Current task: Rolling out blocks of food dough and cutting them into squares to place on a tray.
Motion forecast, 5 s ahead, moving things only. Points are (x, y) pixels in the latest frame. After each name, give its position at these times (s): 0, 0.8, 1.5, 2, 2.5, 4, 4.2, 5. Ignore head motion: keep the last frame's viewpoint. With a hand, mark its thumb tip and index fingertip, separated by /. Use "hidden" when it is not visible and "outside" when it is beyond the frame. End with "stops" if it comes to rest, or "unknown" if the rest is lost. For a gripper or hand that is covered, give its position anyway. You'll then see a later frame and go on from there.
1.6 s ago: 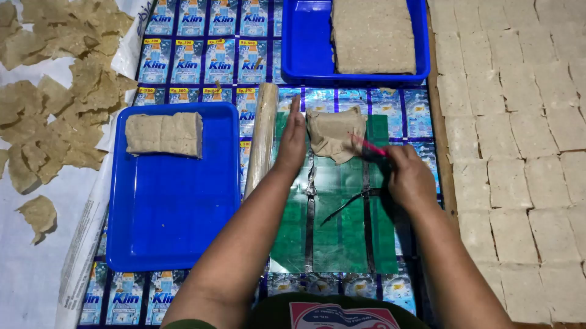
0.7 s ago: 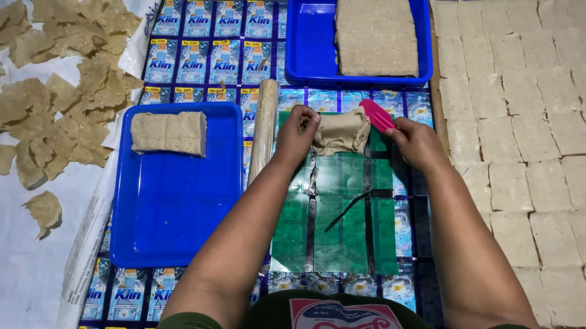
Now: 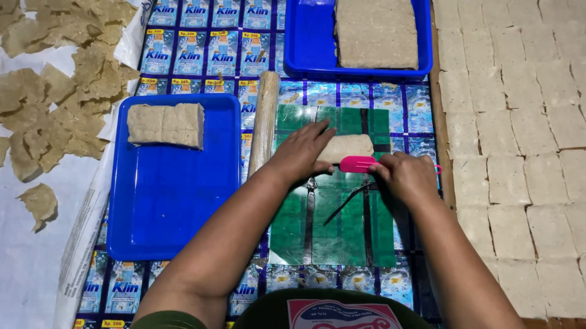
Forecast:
pink plastic spatula: (375, 165) (371, 134) (384, 152) (392, 187) (386, 193) stops
plastic-wrapped rolling pin: (263, 133) (263, 133) (263, 133) (268, 141) (319, 131) (319, 140) (317, 143) (313, 134)
lump of beige dough: (346, 148) (344, 131) (334, 129) (322, 130) stops
left hand: (333, 174)/(333, 132) (318, 108)/(302, 90) (310, 125)/(306, 98) (266, 178)/(249, 146) (298, 148)/(298, 122) (283, 123)/(280, 115) (282, 128)/(281, 104) (282, 103)/(274, 76)
right hand: (375, 166)/(382, 168) (370, 155)/(372, 135) (382, 167)/(384, 144) (393, 189)/(397, 170) (353, 104)/(369, 115) (356, 117)/(363, 127) (359, 124)/(359, 109) (349, 105)/(367, 80)

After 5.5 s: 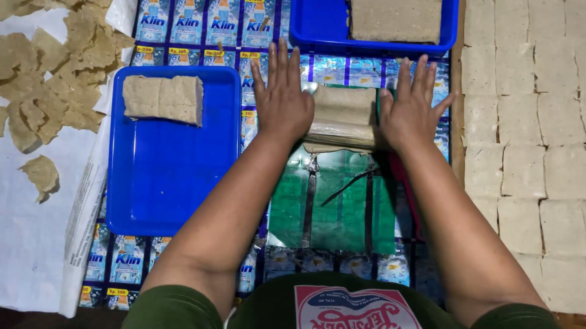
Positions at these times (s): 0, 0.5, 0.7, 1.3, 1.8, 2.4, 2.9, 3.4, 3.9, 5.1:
pink plastic spatula: (406, 190) (406, 190) (406, 190) (406, 190) (407, 188) (408, 186) (409, 186) (329, 194) (329, 184) (434, 200)
plastic-wrapped rolling pin: (339, 135) (332, 153) (333, 158) (332, 168) (340, 135) (334, 184) (318, 223) (313, 208) stops
left hand: (304, 93)/(291, 50) (300, 128)/(296, 91) (302, 137)/(297, 103) (303, 153)/(295, 121) (310, 81)/(292, 50) (300, 199)/(297, 170) (292, 196)/(285, 198) (302, 182)/(291, 155) (300, 177)/(291, 156) (337, 177)/(347, 153)
right hand: (387, 90)/(409, 61) (365, 131)/(376, 101) (364, 142)/(376, 111) (363, 158)/(381, 127) (373, 86)/(395, 56) (424, 176)/(426, 162) (407, 186)/(415, 189) (326, 191)/(332, 192) (326, 178)/(329, 179) (430, 206)/(456, 188)

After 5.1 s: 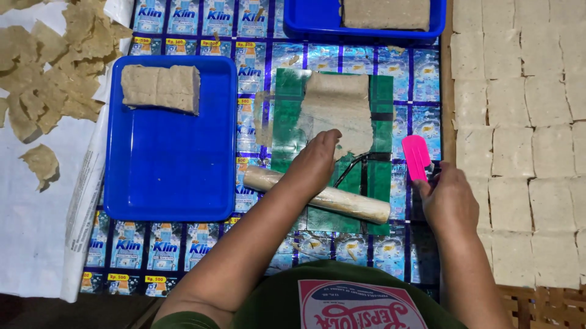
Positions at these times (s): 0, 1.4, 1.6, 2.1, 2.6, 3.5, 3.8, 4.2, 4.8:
plastic-wrapped rolling pin: (318, 195) (327, 149) (326, 149) (324, 145) (327, 131) (327, 154) (322, 147) (326, 114) (326, 145)
left hand: (330, 159)/(338, 135) (304, 131)/(297, 108) (303, 129)/(298, 106) (297, 122)/(288, 97) (300, 100)/(291, 76) (297, 146)/(287, 120) (296, 135)/(289, 107) (296, 61)/(284, 35) (304, 132)/(297, 105)
right hand: (419, 186)/(443, 168) (342, 152)/(358, 120) (341, 147)/(359, 116) (343, 130)/(360, 102) (344, 107)/(351, 78) (345, 155)/(370, 120) (346, 138)/(367, 107) (353, 59)/(374, 28) (348, 141)/(371, 110)

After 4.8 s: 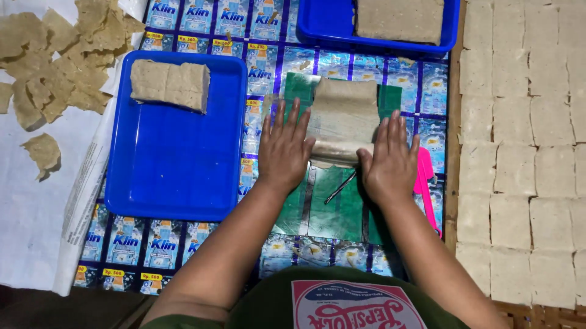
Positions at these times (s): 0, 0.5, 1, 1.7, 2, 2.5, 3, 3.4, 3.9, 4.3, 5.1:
pink plastic spatula: (425, 188) (416, 178) (429, 172) (431, 146) (421, 131) (405, 126) (383, 123) (356, 120) (418, 159) (416, 160) (368, 160)
plastic-wrapped rolling pin: (335, 153) (323, 142) (281, 114) (282, 110) (282, 111) (281, 110) stops
left hand: (314, 139)/(308, 110) (300, 177)/(280, 152) (276, 155)/(268, 133) (278, 155)/(281, 141) stops
right hand: (359, 150)/(384, 120) (404, 189)/(421, 164) (435, 175)/(437, 169) (423, 152)/(421, 141) (414, 131)/(412, 128) (394, 126)/(396, 127) (375, 124)/(374, 122) (354, 122)/(346, 117) (412, 162)/(406, 157) (408, 161)/(404, 160) (365, 162)/(360, 157)

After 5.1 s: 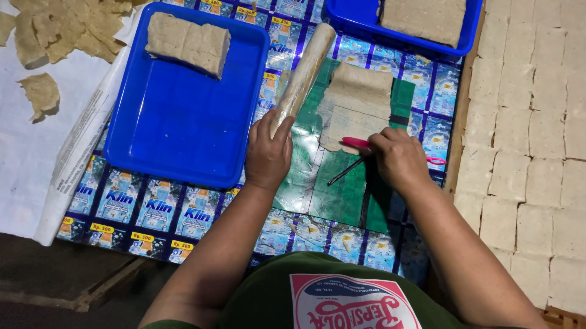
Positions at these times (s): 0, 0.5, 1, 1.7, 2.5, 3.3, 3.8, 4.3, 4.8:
pink plastic spatula: (381, 149) (400, 151) (383, 175) (379, 150) (336, 154) (420, 138) (423, 146) (423, 162) (420, 168)
left hand: (288, 132)/(294, 117) (288, 133)/(294, 118) (290, 131)/(295, 117) (289, 132)/(294, 117) (289, 132)/(293, 117) (289, 132)/(295, 119) (291, 133)/(296, 119) (291, 133)/(296, 120) (304, 138)/(301, 122)
right hand: (376, 152)/(372, 146) (396, 145)/(405, 148) (381, 168)/(391, 168) (379, 140)/(389, 138) (332, 142)/(341, 139) (413, 134)/(422, 137) (417, 144)/(420, 144) (418, 162)/(418, 158) (404, 162)/(396, 154)

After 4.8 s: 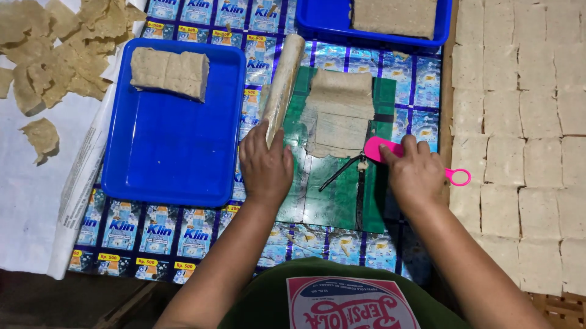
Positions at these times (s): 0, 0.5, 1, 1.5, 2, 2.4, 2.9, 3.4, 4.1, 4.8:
pink plastic spatula: (408, 160) (403, 138) (392, 140) (407, 143) (407, 143) (407, 143) (407, 143) (407, 143) (407, 143) (401, 152)
thin dough square: (341, 132) (338, 127) (319, 122) (359, 144) (492, 236) outside outside outside outside hidden
left hand: (288, 146)/(283, 132) (356, 136)/(351, 124) (319, 106)/(310, 105) (347, 123)/(339, 119) (458, 201)/(442, 201) (462, 223)/(459, 219) (466, 223)/(463, 222) (467, 224)/(463, 223) (461, 215)/(465, 219) (332, 173)/(320, 146)
right hand: (390, 156)/(382, 149) (371, 133)/(380, 134) (375, 158)/(380, 127) (401, 134)/(370, 132) (538, 234)/(509, 222) outside outside outside outside (398, 165)/(401, 151)

